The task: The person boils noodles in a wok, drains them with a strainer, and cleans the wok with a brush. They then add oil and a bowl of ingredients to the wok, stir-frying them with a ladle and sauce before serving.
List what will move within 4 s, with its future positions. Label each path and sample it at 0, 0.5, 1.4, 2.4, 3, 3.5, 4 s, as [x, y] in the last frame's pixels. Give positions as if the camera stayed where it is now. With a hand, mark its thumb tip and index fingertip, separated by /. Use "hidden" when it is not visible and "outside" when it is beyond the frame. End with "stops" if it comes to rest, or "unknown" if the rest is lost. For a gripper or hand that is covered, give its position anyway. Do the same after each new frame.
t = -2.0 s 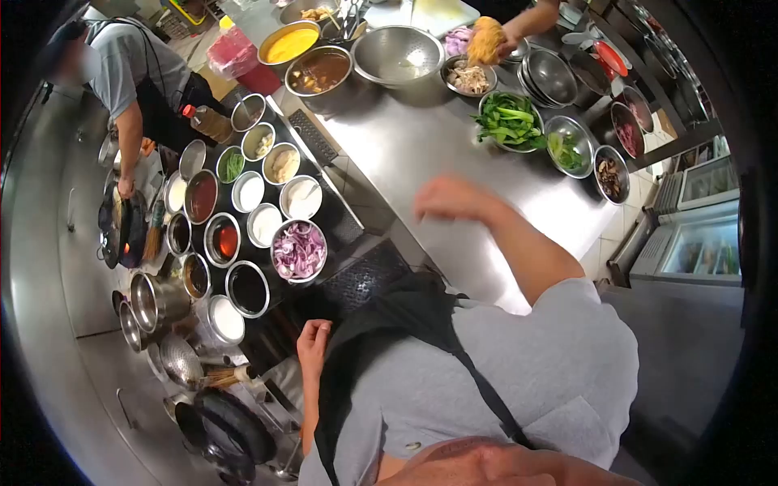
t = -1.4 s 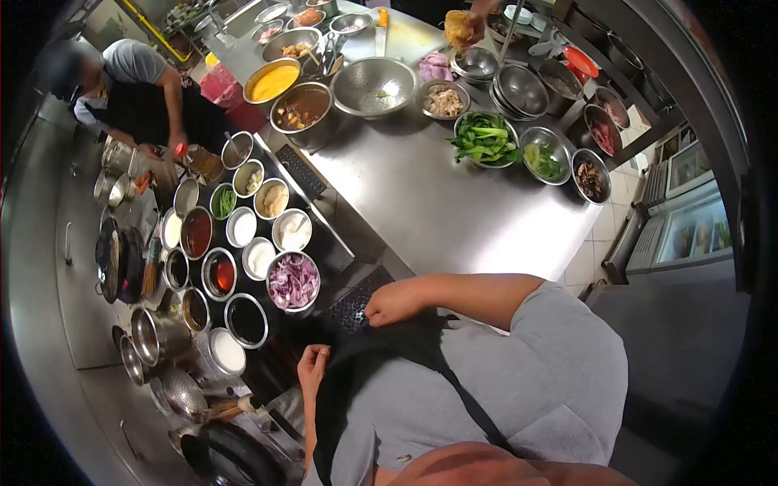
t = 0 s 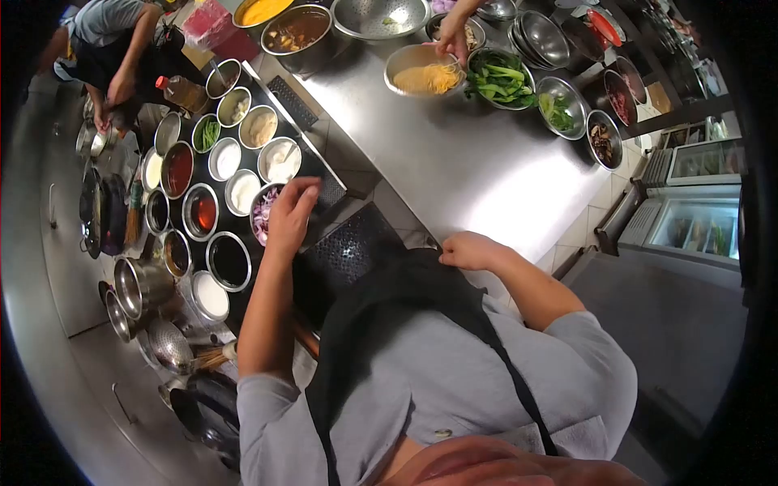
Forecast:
small steel bowl: [423, 72] [419, 82] [263, 421] [240, 464] [234, 470] [231, 476] [228, 475]
yellow noodles: [427, 79] [421, 87] [274, 405] [242, 462] [240, 453] [229, 463] [242, 444]
left hand: [314, 189]/[316, 182] [403, 95]/[397, 104] [286, 408]/[292, 404] [263, 451]/[265, 446] [253, 454]/[254, 450] [249, 461]/[251, 455] [245, 458]/[245, 452]
right hand: [441, 262]/[451, 260] [470, 263]/[471, 265] [264, 367]/[267, 357] [235, 457]/[235, 460] [228, 447]/[229, 451] [215, 472]/[214, 471] [230, 447]/[228, 450]

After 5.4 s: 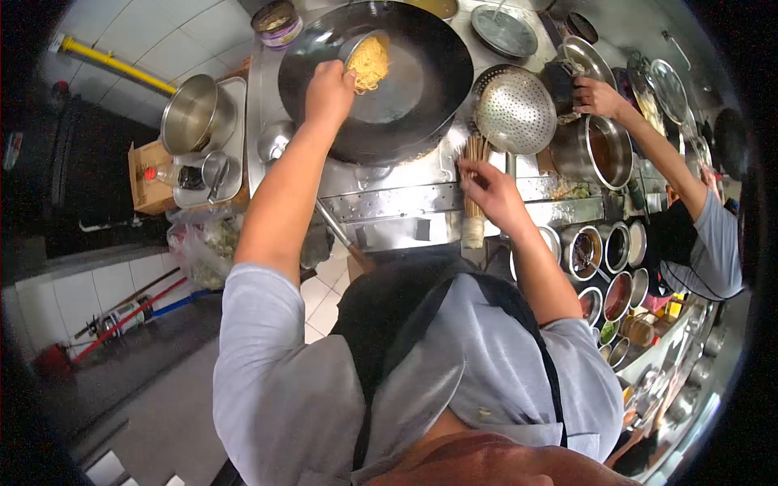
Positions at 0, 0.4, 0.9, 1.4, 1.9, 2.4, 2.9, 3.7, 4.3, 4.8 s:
small steel bowl: [363, 58] [341, 13] [471, 229] [490, 450] [467, 275] [386, 224] [515, 411] hidden hidden hidden
long steel ladle with wooden handle: [317, 204] [317, 204] [317, 204] [317, 204] [317, 204] [317, 204] [317, 204] [307, 194] [326, 162] [457, 93]
left hand: [351, 71]/[340, 70] [333, 44]/[324, 45] [440, 256]/[441, 249] [411, 322]/[417, 313] [346, 312]/[351, 303] [292, 313]/[294, 305] [316, 255]/[318, 254] [290, 295]/[293, 290] [285, 279]/[287, 274] [356, 236]/[353, 230]
right hand: [468, 184]/[465, 166] [486, 202]/[485, 187] [474, 269]/[467, 262] [476, 453]/[479, 447] [462, 305]/[471, 304] [409, 237]/[404, 227] [497, 419]/[492, 411] [356, 263]/[356, 249] [363, 260]/[368, 239] [505, 175]/[504, 139]

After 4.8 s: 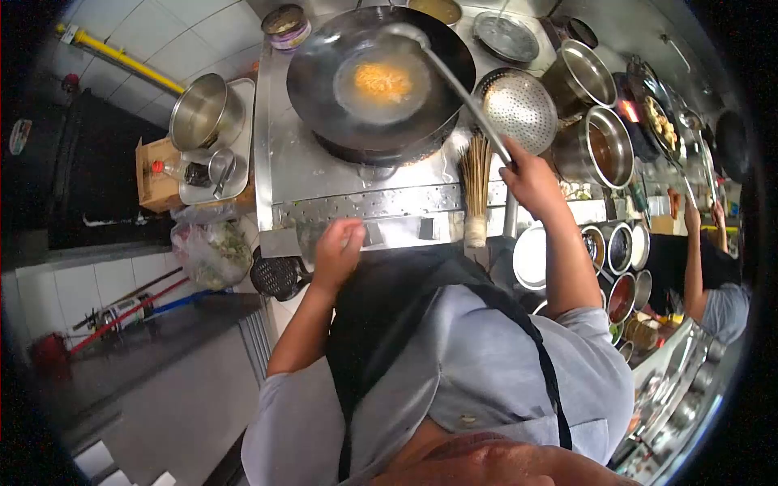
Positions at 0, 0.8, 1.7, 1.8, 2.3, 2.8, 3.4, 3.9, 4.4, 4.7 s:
long steel ladle with wooden handle: [459, 92] [436, 93] [437, 106] [433, 95] [433, 102] [448, 127] [420, 111] [427, 79] [447, 125] [434, 106]
left hand: [360, 229]/[357, 224] [369, 236]/[369, 230] [351, 248]/[350, 243] [349, 249]/[348, 245] [347, 252]/[346, 246] [349, 247]/[349, 242] [344, 249]/[343, 245] [341, 253]/[341, 249] [343, 251]/[342, 247] [349, 248]/[348, 242]
right hand: [507, 170]/[505, 135] [469, 157]/[471, 127] [490, 169]/[481, 136] [483, 157]/[476, 126] [470, 165]/[469, 140] [521, 220]/[513, 178] [481, 179]/[469, 143] [465, 141]/[464, 108] [523, 200]/[510, 163] [482, 181]/[478, 146]

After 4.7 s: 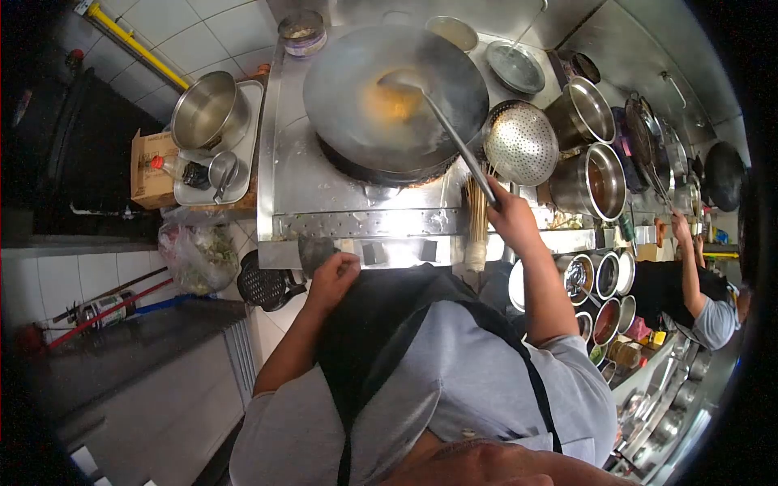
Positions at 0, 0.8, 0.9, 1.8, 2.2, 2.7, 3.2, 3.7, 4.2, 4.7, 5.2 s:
long steel ladle with wooden handle: [452, 134] [469, 169] [469, 172] [472, 152] [538, 154] [547, 107] [561, 102] [581, 153] [570, 180] [561, 181] [575, 163]
perforated steel strainer: [521, 143] [521, 143] [521, 143] [521, 143] [521, 143] [521, 143] [528, 143] [538, 118] [541, 93] [547, 98] [535, 136]
left hand: [357, 266]/[356, 261] [360, 265]/[359, 261] [357, 266]/[357, 261] [354, 266]/[354, 260] [360, 264]/[358, 259] [484, 256]/[480, 259] [521, 248]/[509, 243] [519, 201]/[515, 196] [490, 189]/[480, 166] [485, 200]/[483, 176] [505, 230]/[497, 223]
right hand: [492, 211]/[491, 177] [488, 205]/[486, 171] [497, 217]/[490, 183] [499, 221]/[498, 189] [536, 222]/[547, 198] [545, 139]/[547, 134] [570, 109]/[571, 115] [582, 195]/[577, 185] [567, 261]/[577, 233] [558, 260]/[571, 234] [564, 229]/[573, 212]

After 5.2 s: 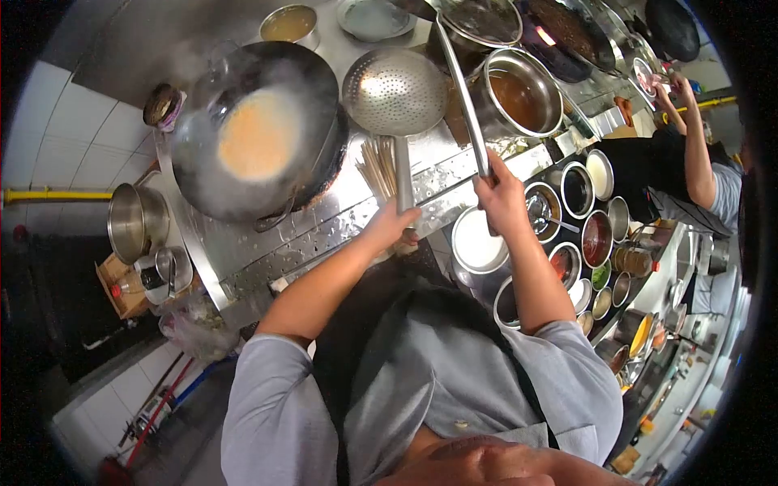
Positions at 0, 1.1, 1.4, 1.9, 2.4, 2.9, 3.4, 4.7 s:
long steel ladle with wooden handle: [462, 95] [274, 170] [303, 202] [323, 209] [301, 166] [282, 158] [331, 227] [317, 204]
left hand: [414, 209]/[408, 200] [323, 358]/[320, 352] [322, 364]/[320, 356] [309, 355]/[309, 347] [314, 355]/[314, 346] [310, 353]/[308, 349] [305, 353]/[301, 348] [317, 355]/[314, 352]
right hand: [481, 180]/[487, 153] [313, 204]/[313, 203] [343, 225]/[340, 224] [414, 255]/[383, 219] [345, 201]/[327, 168] [346, 209]/[333, 176] [391, 268]/[370, 228] [348, 225]/[338, 211]

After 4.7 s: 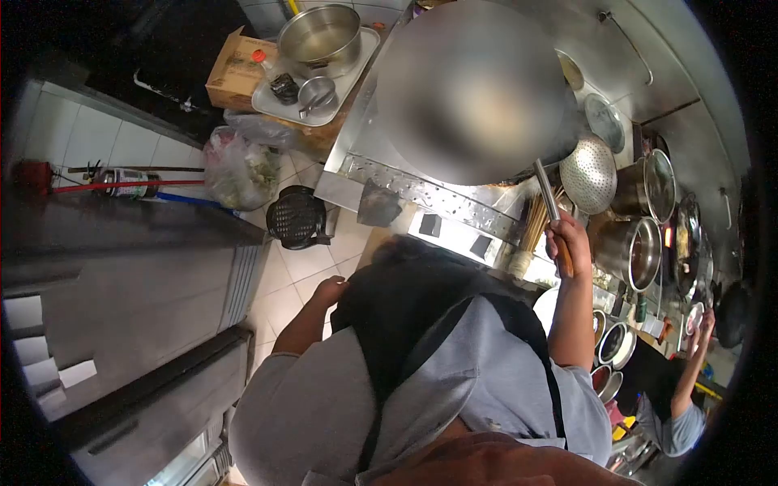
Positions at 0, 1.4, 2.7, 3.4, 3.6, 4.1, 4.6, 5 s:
long steel ladle with wooden handle: [546, 192] [542, 130] [552, 137] [537, 174] [555, 177] [585, 156] [531, 138] [577, 185]
left hand: [348, 285]/[342, 280] [349, 295]/[346, 293] [353, 274]/[348, 271] [352, 274]/[349, 269] [353, 274]/[349, 268] [353, 274]/[348, 270] [351, 278]/[346, 279] [345, 251]/[343, 249]
right hand: [555, 222]/[548, 209] [550, 189]/[556, 164] [555, 206]/[563, 182] [565, 218]/[541, 201] [579, 232]/[559, 212] [568, 230]/[578, 198] [563, 204]/[561, 173] [609, 263]/[609, 231]

